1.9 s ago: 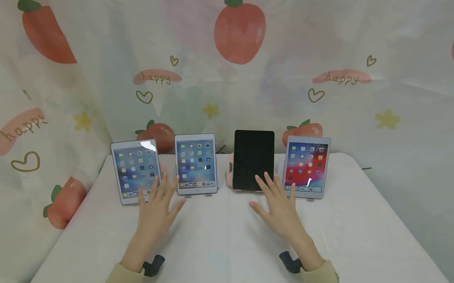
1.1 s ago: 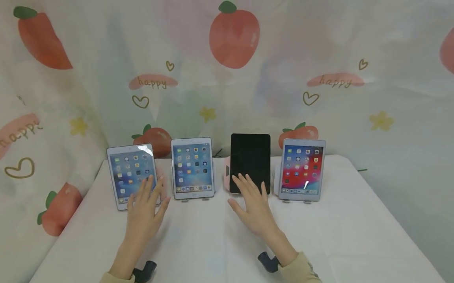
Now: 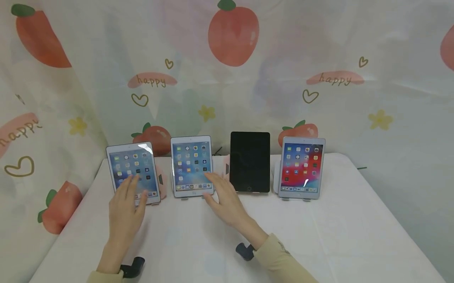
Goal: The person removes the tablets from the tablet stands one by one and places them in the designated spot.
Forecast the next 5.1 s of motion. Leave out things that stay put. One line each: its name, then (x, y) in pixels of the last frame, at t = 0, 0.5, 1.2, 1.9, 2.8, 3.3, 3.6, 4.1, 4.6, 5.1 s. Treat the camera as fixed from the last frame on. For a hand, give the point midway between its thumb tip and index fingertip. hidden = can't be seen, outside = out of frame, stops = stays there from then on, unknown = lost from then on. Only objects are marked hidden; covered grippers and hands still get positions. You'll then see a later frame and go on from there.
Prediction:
left hand: (152, 183) (145, 179) (135, 171) (125, 165) (111, 157) (114, 157) stops
right hand: (213, 183) (198, 178) (182, 167) (169, 157) (161, 150) (161, 150) (160, 150) stops

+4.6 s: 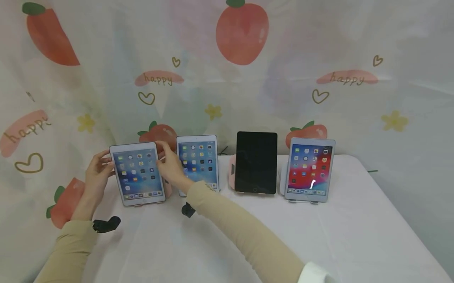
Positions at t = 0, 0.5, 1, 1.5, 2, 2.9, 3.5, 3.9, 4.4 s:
white tablet with blue screen: (138, 174) (137, 174) (135, 174) (136, 178) (136, 189) (137, 209) (137, 221) (135, 228) (135, 235)
left hand: (123, 155) (122, 157) (119, 156) (118, 160) (117, 168) (120, 183) (124, 193) (124, 200) (125, 206)
right hand: (165, 151) (165, 152) (165, 151) (167, 155) (168, 164) (170, 180) (171, 191) (171, 199) (169, 205)

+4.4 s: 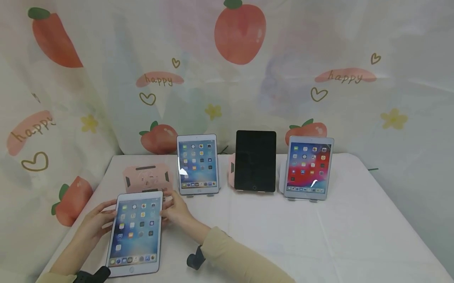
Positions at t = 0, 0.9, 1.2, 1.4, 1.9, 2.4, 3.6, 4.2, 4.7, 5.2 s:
left hand: (126, 204) (130, 210) (131, 212) (131, 213) (131, 215) (131, 214) (155, 195) (169, 186) (175, 179) (180, 171)
right hand: (170, 202) (170, 210) (170, 213) (170, 213) (170, 219) (173, 219) (188, 206) (207, 195) (217, 186) (223, 174)

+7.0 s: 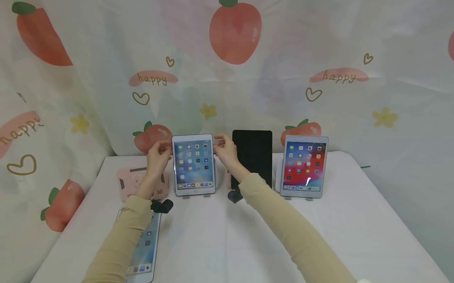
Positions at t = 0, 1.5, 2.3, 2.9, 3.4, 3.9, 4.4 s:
white tablet with blue screen: (194, 164) (193, 164) (193, 166) (193, 177) (194, 189) (193, 201) (194, 215)
left hand: (179, 145) (180, 145) (179, 146) (178, 156) (178, 167) (177, 177) (179, 188)
right hand: (223, 141) (220, 142) (221, 143) (223, 153) (225, 163) (226, 172) (226, 183)

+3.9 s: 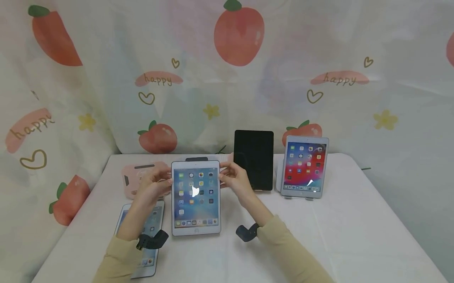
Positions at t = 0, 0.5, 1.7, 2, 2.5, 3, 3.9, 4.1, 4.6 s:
white tablet with blue screen: (196, 198) (197, 211) (198, 226) (198, 228) (198, 229) stops
left hand: (181, 175) (182, 185) (184, 199) (185, 201) (185, 202) (185, 203) (185, 202) (186, 202) (199, 202)
right hand: (228, 170) (228, 181) (228, 195) (227, 197) (226, 199) (226, 202) (225, 202) (226, 201) (238, 191)

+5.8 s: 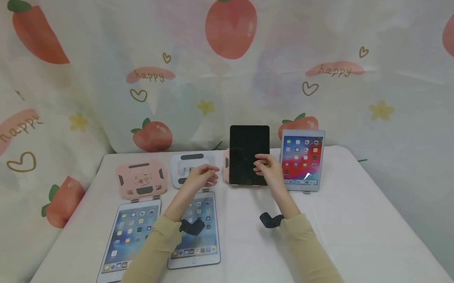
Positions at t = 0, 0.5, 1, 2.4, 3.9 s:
left hand: (225, 170) (230, 158) (235, 149) (237, 138) (238, 138)
right hand: (264, 159) (272, 148) (274, 139) (274, 136) (281, 137)

